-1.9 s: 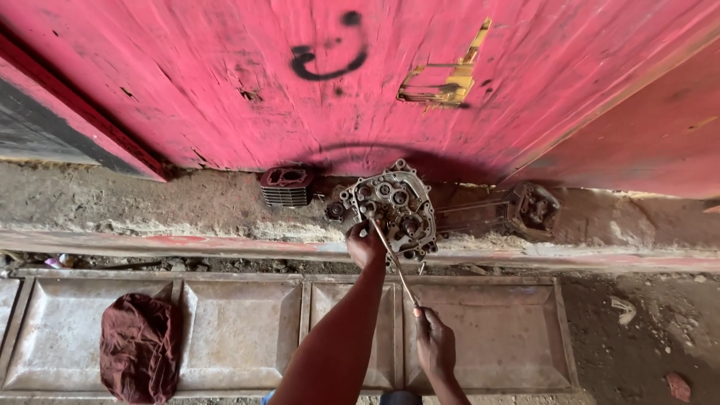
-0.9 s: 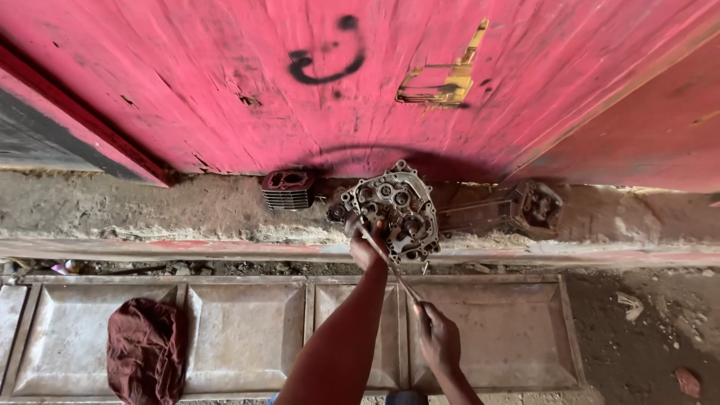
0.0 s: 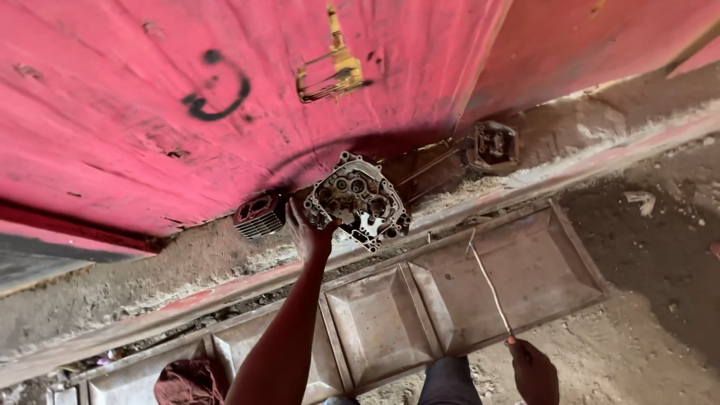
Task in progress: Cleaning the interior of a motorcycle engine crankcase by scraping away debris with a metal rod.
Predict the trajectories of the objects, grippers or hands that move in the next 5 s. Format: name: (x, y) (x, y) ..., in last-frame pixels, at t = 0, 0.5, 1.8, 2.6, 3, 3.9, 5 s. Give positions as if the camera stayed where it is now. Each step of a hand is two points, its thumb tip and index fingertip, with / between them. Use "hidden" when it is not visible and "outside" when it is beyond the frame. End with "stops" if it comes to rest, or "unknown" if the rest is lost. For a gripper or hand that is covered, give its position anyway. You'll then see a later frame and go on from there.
motorcycle engine crankcase: (358, 202) (362, 200) (357, 201) (353, 200) (352, 202) (342, 213) (356, 210)
long bent metal rod: (492, 289) (468, 284) (447, 279) (506, 179) (494, 145) (475, 131) (475, 131)
left hand: (341, 221)/(289, 199) (360, 221)/(316, 193) (343, 214)/(322, 188) (328, 198)/(312, 207) (326, 193)/(305, 208) (313, 213)/(310, 222) (319, 187)/(338, 186)
right hand: (512, 339)/(507, 346) (494, 335)/(491, 342) (476, 326)/(474, 330) (481, 228)/(481, 226) (471, 173)/(476, 167) (467, 156)/(443, 154) (417, 253)/(439, 225)

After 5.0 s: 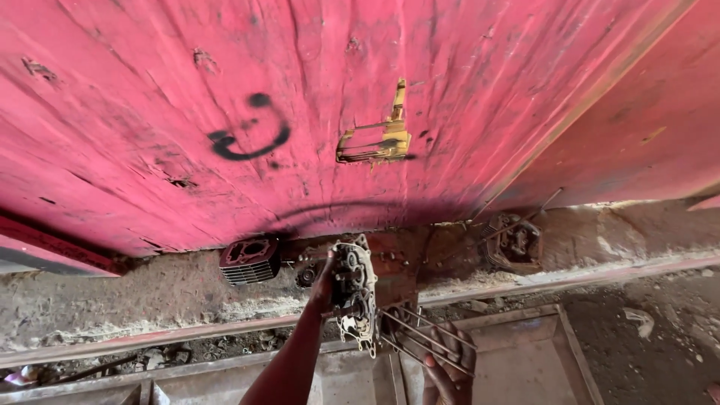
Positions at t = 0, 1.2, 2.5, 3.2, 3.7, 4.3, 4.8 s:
motorcycle engine crankcase: (364, 290) (355, 281) stops
left hand: (329, 253)/(348, 253) (320, 251)/(325, 259) (347, 259)/(313, 251) (355, 254)/(326, 258) (368, 254)/(331, 256) stops
right hand: (428, 363)/(458, 334) (344, 384)/(391, 339) (307, 381)/(360, 327) (378, 304)/(376, 299) (378, 306)/(376, 299) (379, 296)/(378, 299) (384, 298)/(384, 292)

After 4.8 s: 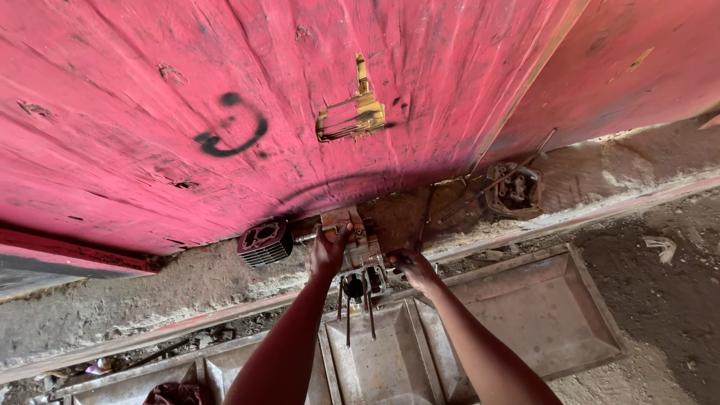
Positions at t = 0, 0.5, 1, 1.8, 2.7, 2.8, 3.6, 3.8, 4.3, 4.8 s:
dark timing chain: hidden hidden (411, 318) (409, 296) (385, 326) (377, 332) (365, 315) (367, 316) (360, 323) (364, 322)
left hand: (360, 221)/(332, 227) (349, 225)/(328, 224) (359, 219)/(336, 225) (346, 227)/(318, 220) (347, 228)/(321, 221) (348, 228)/(333, 223) (309, 326)/(343, 323) (331, 329)/(362, 320) (327, 326)/(364, 308) (348, 310)/(363, 306)
right hand: (391, 258)/(392, 253) (384, 279)/(381, 265) (400, 283)/(400, 280) (412, 269)/(405, 267) (377, 305)/(378, 292) (371, 309)/(369, 303) (363, 301)/(364, 291) (365, 299)/(365, 287) (373, 289)/(366, 271) (379, 291)/(375, 283)

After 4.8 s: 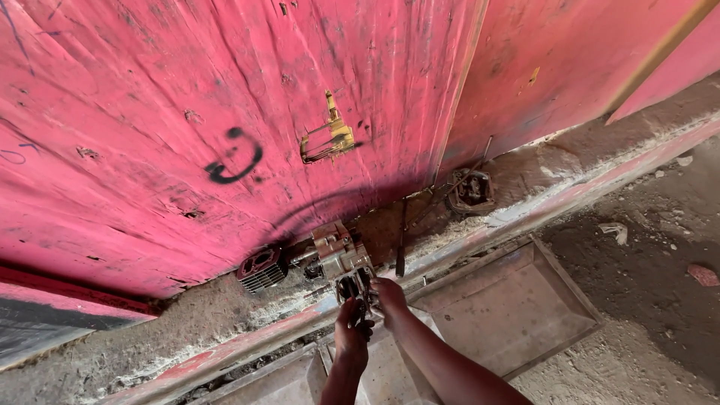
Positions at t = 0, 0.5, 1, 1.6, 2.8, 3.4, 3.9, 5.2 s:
dark timing chain: (364, 312) (368, 312) (371, 309) (369, 302) (375, 279) (376, 278) (374, 281) (368, 296)
right hand: (373, 284)/(369, 279) (381, 284)/(375, 281) (368, 280)/(372, 282) (388, 272)/(390, 259) (384, 259)/(387, 248) (388, 258)/(390, 245) (380, 260)/(379, 260) (373, 274)/(383, 282)

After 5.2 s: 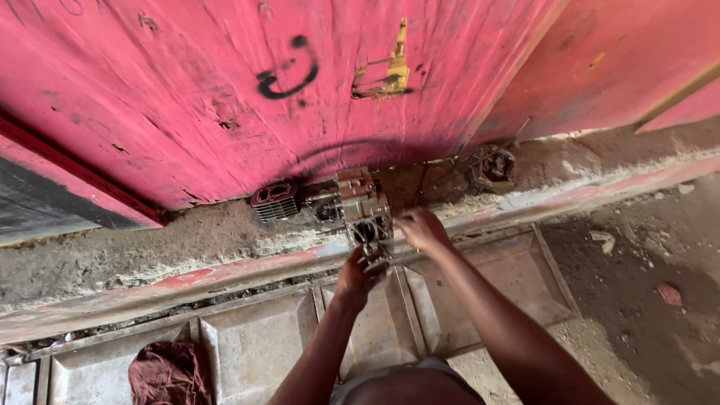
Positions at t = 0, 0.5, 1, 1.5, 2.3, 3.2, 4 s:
motorcycle engine crankcase: (362, 204) (366, 205) (367, 202) (363, 199) (370, 200) (380, 196) (383, 196)
dark timing chain: (382, 243) (384, 237) (386, 232) (388, 226) (385, 233) hidden (382, 233)
left hand: (357, 243)/(367, 245) (361, 214)/(358, 207) (378, 194)/(382, 186) (390, 202)/(389, 193) (375, 204)/(376, 193) (385, 204)/(383, 203) (385, 185)/(381, 189)
right hand: (393, 223)/(399, 233) (380, 201)/(385, 204) (389, 219)/(391, 218) (386, 240)/(387, 236) (393, 240)/(388, 242) (396, 227)/(394, 225) (387, 218)/(384, 231)

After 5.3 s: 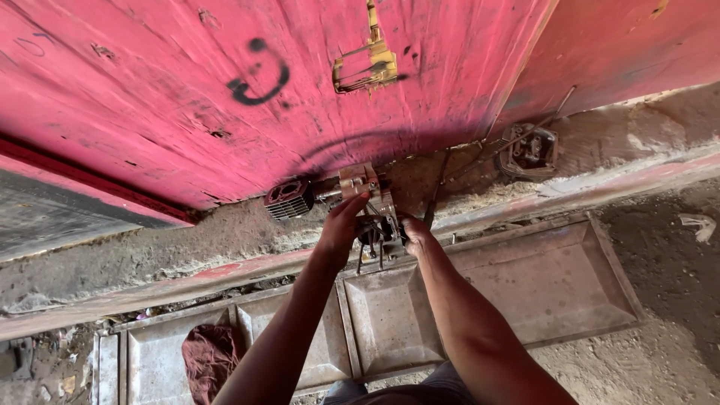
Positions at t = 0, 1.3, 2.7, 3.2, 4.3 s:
motorcycle engine crankcase: (368, 200) (365, 198) (362, 215) (359, 216) (367, 216)
left hand: (370, 192)/(371, 193) (375, 222)/(378, 212) (384, 272)/(360, 229) (376, 231)/(383, 203) (372, 218)/(376, 210)
right hand: (396, 219)/(396, 216) (410, 205)/(432, 202) (400, 266)/(399, 264) (382, 225)/(381, 226) (363, 245)/(363, 257)

